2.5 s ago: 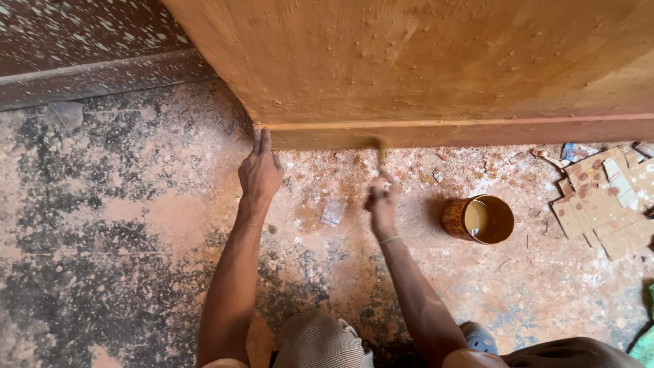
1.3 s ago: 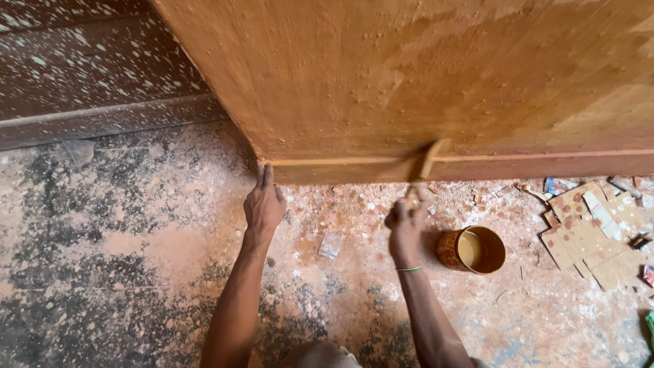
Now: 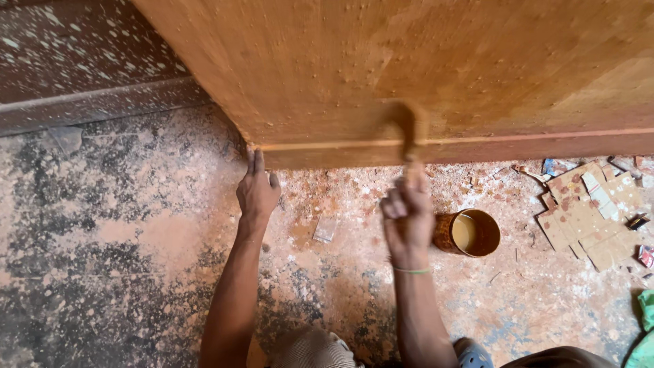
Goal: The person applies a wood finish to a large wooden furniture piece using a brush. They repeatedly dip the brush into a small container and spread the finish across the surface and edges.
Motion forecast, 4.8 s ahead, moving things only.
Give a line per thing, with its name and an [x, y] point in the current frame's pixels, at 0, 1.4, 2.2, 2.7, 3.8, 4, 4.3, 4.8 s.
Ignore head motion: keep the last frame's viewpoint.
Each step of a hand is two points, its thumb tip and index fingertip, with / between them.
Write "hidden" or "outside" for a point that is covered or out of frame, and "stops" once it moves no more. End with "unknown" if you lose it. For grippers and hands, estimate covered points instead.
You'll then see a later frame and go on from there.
wooden-handled paintbrush: [409, 143] [357, 152] [438, 145] [386, 142] [491, 122] [521, 129] [381, 124] [616, 103]
left hand: [272, 175]/[255, 148] [273, 174]/[255, 147] [285, 173]/[264, 142] [318, 109]/[289, 56] [304, 62]/outside [310, 62]/outside [307, 55]/outside [304, 51]/outside
right hand: [403, 180]/[408, 158] [361, 195]/[357, 175] [427, 178]/[435, 156] [388, 180]/[385, 164] [480, 166]/[483, 141] [509, 163]/[518, 140] [375, 171]/[376, 146] [596, 149]/[610, 118]

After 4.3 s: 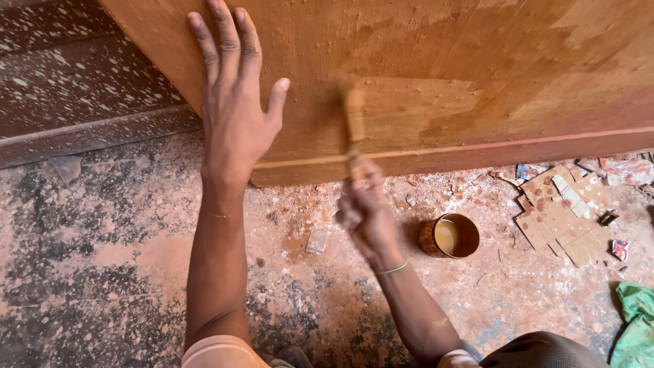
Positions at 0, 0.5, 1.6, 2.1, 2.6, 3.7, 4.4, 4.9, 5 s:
wooden-handled paintbrush: [355, 138] [556, 114] [419, 76] [598, 0] [384, 142] [486, 47] [401, 117] [404, 82] [372, 131]
left hand: [286, 80]/[242, 16] [283, 77]/[241, 18] [267, 62]/[238, 16] [263, 56]/[236, 15] [264, 50]/[230, 10] [266, 49]/[231, 9] [270, 47]/[233, 8] [287, 62]/[244, 5] [290, 66]/[244, 3]
right hand: [351, 181]/[351, 158] [542, 154]/[553, 127] [393, 139]/[401, 130] [591, 74]/[591, 13] [407, 170]/[395, 151] [493, 103]/[487, 74] [423, 167]/[410, 128] [399, 156]/[396, 117] [378, 187]/[370, 166]

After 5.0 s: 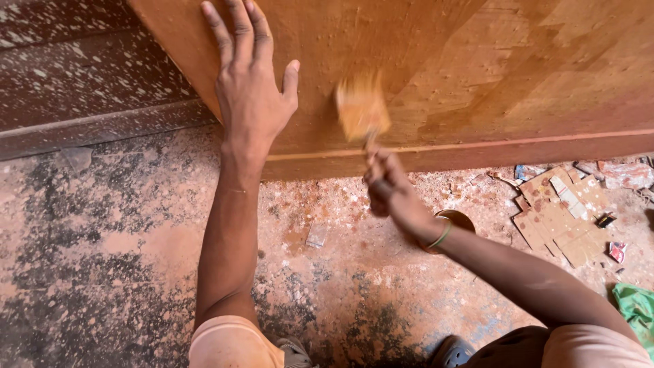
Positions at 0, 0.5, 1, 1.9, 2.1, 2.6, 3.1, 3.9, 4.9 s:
wooden-handled paintbrush: [367, 126] [403, 82] [397, 146] [438, 117] [412, 154] [530, 53] [497, 91] [382, 138] [358, 146]
left hand: [291, 63]/[250, 3] [291, 63]/[250, 4] [312, 61]/[243, 6] [318, 55]/outside [317, 56]/outside [316, 54]/[243, 2] [315, 52]/outside [319, 63]/outside [298, 120]/[274, 46]
right hand: [372, 180]/[364, 160] [428, 140]/[418, 111] [400, 186]/[399, 183] [428, 160]/[429, 160] [414, 190]/[414, 182] [531, 121]/[535, 106] [479, 137]/[484, 135] [395, 172]/[390, 155] [373, 187]/[372, 162]

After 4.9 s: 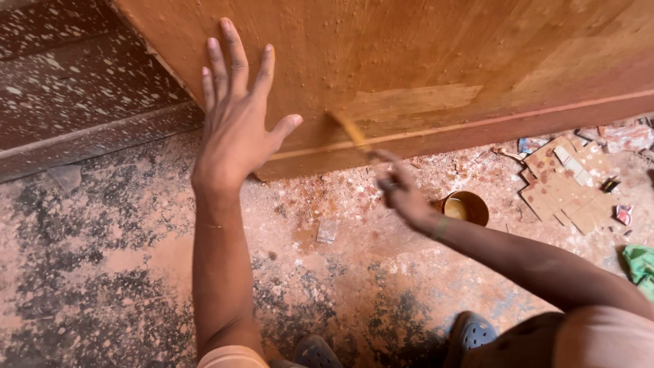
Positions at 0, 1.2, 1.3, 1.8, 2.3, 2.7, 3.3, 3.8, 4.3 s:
wooden-handled paintbrush: [359, 139] [380, 138] [384, 110] [397, 121] [429, 108] [447, 83] [436, 120] [511, 56] [493, 71]
left hand: [299, 121]/[265, 44] [324, 131]/[286, 50] [328, 128]/[287, 45] [341, 118]/[284, 43] [361, 112]/[317, 23] [362, 110]/[316, 24] [361, 107]/[317, 19] stops
right hand: [379, 180]/[374, 154] [386, 165]/[381, 147] [404, 153]/[396, 128] [409, 172]/[407, 144] [446, 148]/[440, 123] [442, 137]/[452, 106] [449, 155]/[445, 137] [529, 108]/[533, 71] [485, 133]/[498, 103]

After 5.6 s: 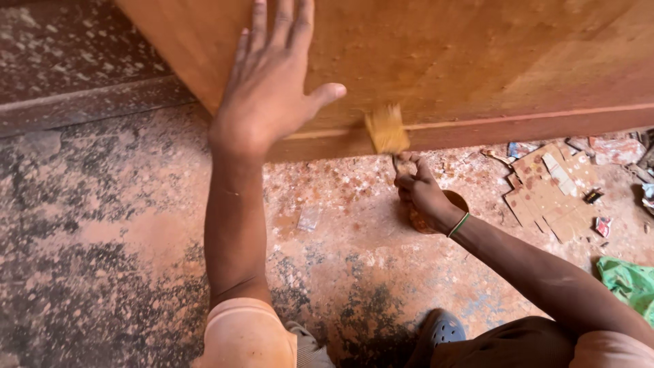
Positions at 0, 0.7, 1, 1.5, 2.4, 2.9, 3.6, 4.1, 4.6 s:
wooden-handled paintbrush: [390, 141] [343, 59] [309, 176] [317, 57] [307, 87] [331, 26] [238, 143] [378, 153] [225, 168]
left hand: [346, 94]/outside [260, 87]/[224, 8] [258, 88]/[223, 13] [261, 74]/[215, 8] [271, 85]/[224, 6] [348, 74]/[343, 76] [263, 173]/[240, 153] [365, 190]/[365, 178] [252, 182]/[231, 170]
right hand: [402, 179]/[402, 159] [343, 127]/[344, 122] [313, 190]/[309, 184] [333, 136]/[329, 113] [320, 159]/[322, 132] [334, 97]/[338, 77] [434, 79]/outside [416, 81]/[464, 3] [420, 73]/outside

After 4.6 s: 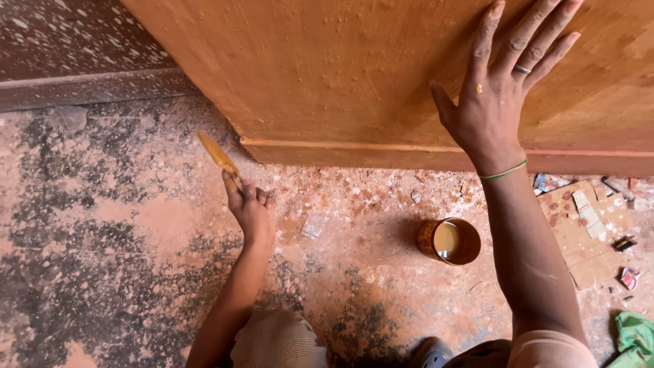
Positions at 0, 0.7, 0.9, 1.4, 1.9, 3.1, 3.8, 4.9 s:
wooden-handled paintbrush: [226, 165] [269, 156] [260, 157] [332, 148] [240, 128] [370, 145] [292, 121] [398, 129]
left hand: [251, 183]/[233, 167] [283, 179]/[271, 159] [277, 175]/[268, 158] [338, 182]/[337, 159] [271, 163]/[242, 141] [353, 189]/[348, 153] [309, 163]/[291, 129] [378, 177]/[378, 137]
right hand: [440, 91]/[499, 13] [435, 91]/[494, 7] [434, 90]/[494, 9] [440, 93]/[495, 20] [429, 100]/[462, 60] [434, 98]/[458, 62] [430, 99]/[454, 62] [431, 99]/[449, 62]

